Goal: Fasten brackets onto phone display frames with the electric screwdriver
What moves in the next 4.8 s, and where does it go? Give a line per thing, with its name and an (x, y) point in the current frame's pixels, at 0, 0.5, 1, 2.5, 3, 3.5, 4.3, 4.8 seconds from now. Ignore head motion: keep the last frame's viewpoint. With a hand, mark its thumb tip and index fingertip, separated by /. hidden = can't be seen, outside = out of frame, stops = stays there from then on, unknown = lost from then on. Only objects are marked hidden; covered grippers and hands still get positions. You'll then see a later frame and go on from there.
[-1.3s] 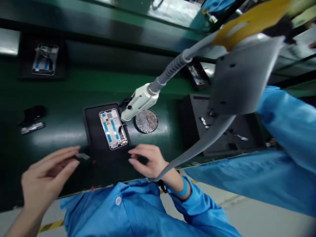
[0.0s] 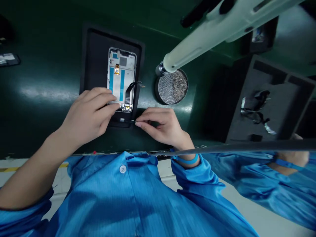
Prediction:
white electric screwdriver: (227, 26) (227, 26) (227, 26) (214, 37) (269, 102) (259, 117) (196, 122) (203, 118)
left hand: (113, 111)/(121, 107) (114, 103)/(114, 102) (117, 104)/(117, 103) (130, 130)/(137, 117) (133, 133)/(137, 117) (130, 128)/(132, 117) (129, 127)/(131, 129) (131, 127)/(131, 122)
right hand: (137, 122)/(135, 123) (128, 107)/(128, 108) (127, 104)/(130, 107) (189, 53)/(168, 44) (211, 93)/(215, 81) (205, 117)/(210, 98) (148, 135)/(149, 113) (153, 132)/(159, 111)

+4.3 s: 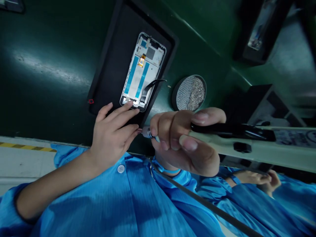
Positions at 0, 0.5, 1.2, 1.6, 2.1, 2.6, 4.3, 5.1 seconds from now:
white electric screwdriver: (242, 145) (251, 143) (241, 143) (244, 143) (276, 95) (254, 95) (275, 103) (255, 115)
black tray with red tag: (132, 66) (132, 66) (132, 66) (132, 66) (132, 66) (132, 66) (115, 70) hidden
phone display frame: (144, 72) (144, 72) (144, 72) (144, 72) (144, 72) (144, 72) (131, 73) hidden
black tray with yellow tag: (262, 30) (262, 30) (262, 30) (262, 30) (262, 30) (262, 30) (262, 30) outside
phone display frame: (262, 25) (262, 25) (262, 25) (262, 25) (262, 25) (262, 25) (262, 25) outside
left hand: (139, 127)/(140, 129) (140, 128)/(142, 123) (138, 127)/(140, 127) (142, 130)/(142, 120) (139, 140)/(150, 117) (140, 139)/(152, 119) (120, 129)/(128, 122) (194, 23)/outside
right hand: (177, 146)/(193, 123) (184, 144)/(210, 123) (173, 144)/(201, 123) (180, 142)/(211, 117) (198, 85)/(241, 75) (202, 77)/(169, 87) (195, 92)/(214, 80) (234, 91)/(240, 87)

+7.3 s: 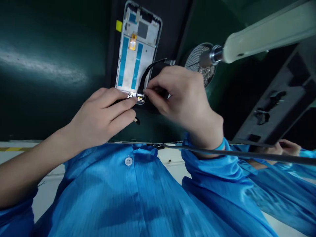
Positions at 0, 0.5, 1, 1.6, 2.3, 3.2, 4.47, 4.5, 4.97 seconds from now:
white electric screwdriver: (267, 34) (267, 34) (267, 34) (267, 34) (267, 34) outside outside outside hidden
small metal bracket: (136, 120) (138, 117) (142, 99) (134, 96) (129, 96) (129, 92) stops
left hand: (129, 114)/(136, 115) (129, 115)/(136, 112) (142, 97)/(137, 93) (130, 89)/(123, 86) (133, 117)/(133, 103) (141, 123)/(153, 98) (140, 123)/(153, 100) (141, 123)/(153, 99) (144, 122)/(149, 100)
right hand: (144, 90)/(144, 93) (167, 86)/(171, 67) (150, 102)/(145, 102) (140, 94)/(140, 98) (142, 110)/(132, 94) (215, 58)/(223, 10) (239, 56)/(241, 33) (239, 56)/(241, 35) unknown

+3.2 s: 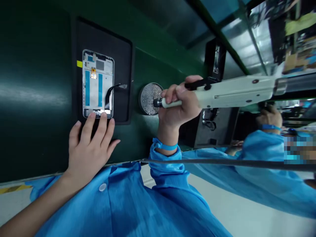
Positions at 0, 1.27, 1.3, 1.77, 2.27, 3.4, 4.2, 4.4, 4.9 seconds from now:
white electric screwdriver: (227, 93) (217, 89) (216, 88) (182, 93) (140, 99) hidden (220, 111) (217, 105) (226, 104)
black tray with yellow tag: (104, 71) (104, 71) (104, 71) (104, 71) (104, 71) (102, 82) outside stops
phone display frame: (98, 84) (98, 84) (98, 84) (98, 84) (98, 84) (86, 86) hidden hidden hidden
black tray with white tag: (215, 61) (215, 61) (215, 61) (215, 61) (215, 61) (215, 61) (215, 61) (241, 20) (241, 9)
phone display frame: (217, 59) (217, 59) (217, 59) (217, 59) (217, 59) (217, 59) (217, 59) (235, 11) outside
left hand: (114, 141)/(116, 119) (114, 141)/(118, 120) (114, 141)/(118, 120) (116, 140)/(116, 121) (118, 141)/(119, 123) (112, 140)/(114, 126) (164, 46)/(166, 26) (188, 68)/(188, 48) (185, 57)/(186, 45)
right hand: (149, 92)/(150, 65) (169, 89)/(169, 75) (168, 89)/(168, 77) (127, 98)/(119, 69) (79, 96)/(82, 87) unknown

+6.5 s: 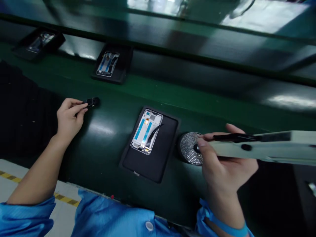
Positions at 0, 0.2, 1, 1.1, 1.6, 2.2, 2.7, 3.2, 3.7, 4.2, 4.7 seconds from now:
white electric screwdriver: (257, 146) (273, 148) (252, 133) stops
small metal bracket: (88, 103) (87, 105) (144, 160) (146, 169) (163, 165) (163, 168) (162, 167) (161, 169) (162, 167) stops
left hand: (86, 106)/(87, 103) (83, 109)/(86, 107) (131, 160)/(144, 159) (133, 172)/(147, 171) (142, 152)/(145, 150) (150, 163)/(152, 162) (149, 163)/(154, 164) (147, 166)/(155, 167) (146, 165)/(152, 162) (147, 166)/(155, 162) (145, 163)/(153, 160)
right hand: (199, 137)/(225, 122) (197, 139)/(220, 125) (150, 171)/(148, 153) (150, 175)/(146, 165) (171, 168)/(170, 167) (163, 156)/(166, 160) (161, 153)/(161, 158) stops

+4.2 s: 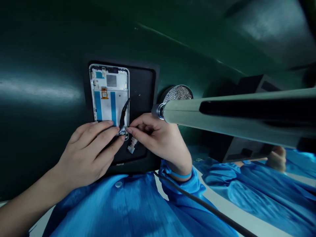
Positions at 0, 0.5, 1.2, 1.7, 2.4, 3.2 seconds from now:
small metal bracket: (132, 145) (134, 146) (112, 146) (116, 137) (109, 137) (111, 137)
left hand: (114, 147)/(123, 140) (112, 144)/(121, 139) (108, 145)/(112, 140) (111, 141)/(109, 137) (100, 136)/(102, 133) (102, 135)/(104, 131)
right hand: (129, 128)/(131, 131) (127, 130)/(131, 133) (123, 150)/(118, 153) unknown

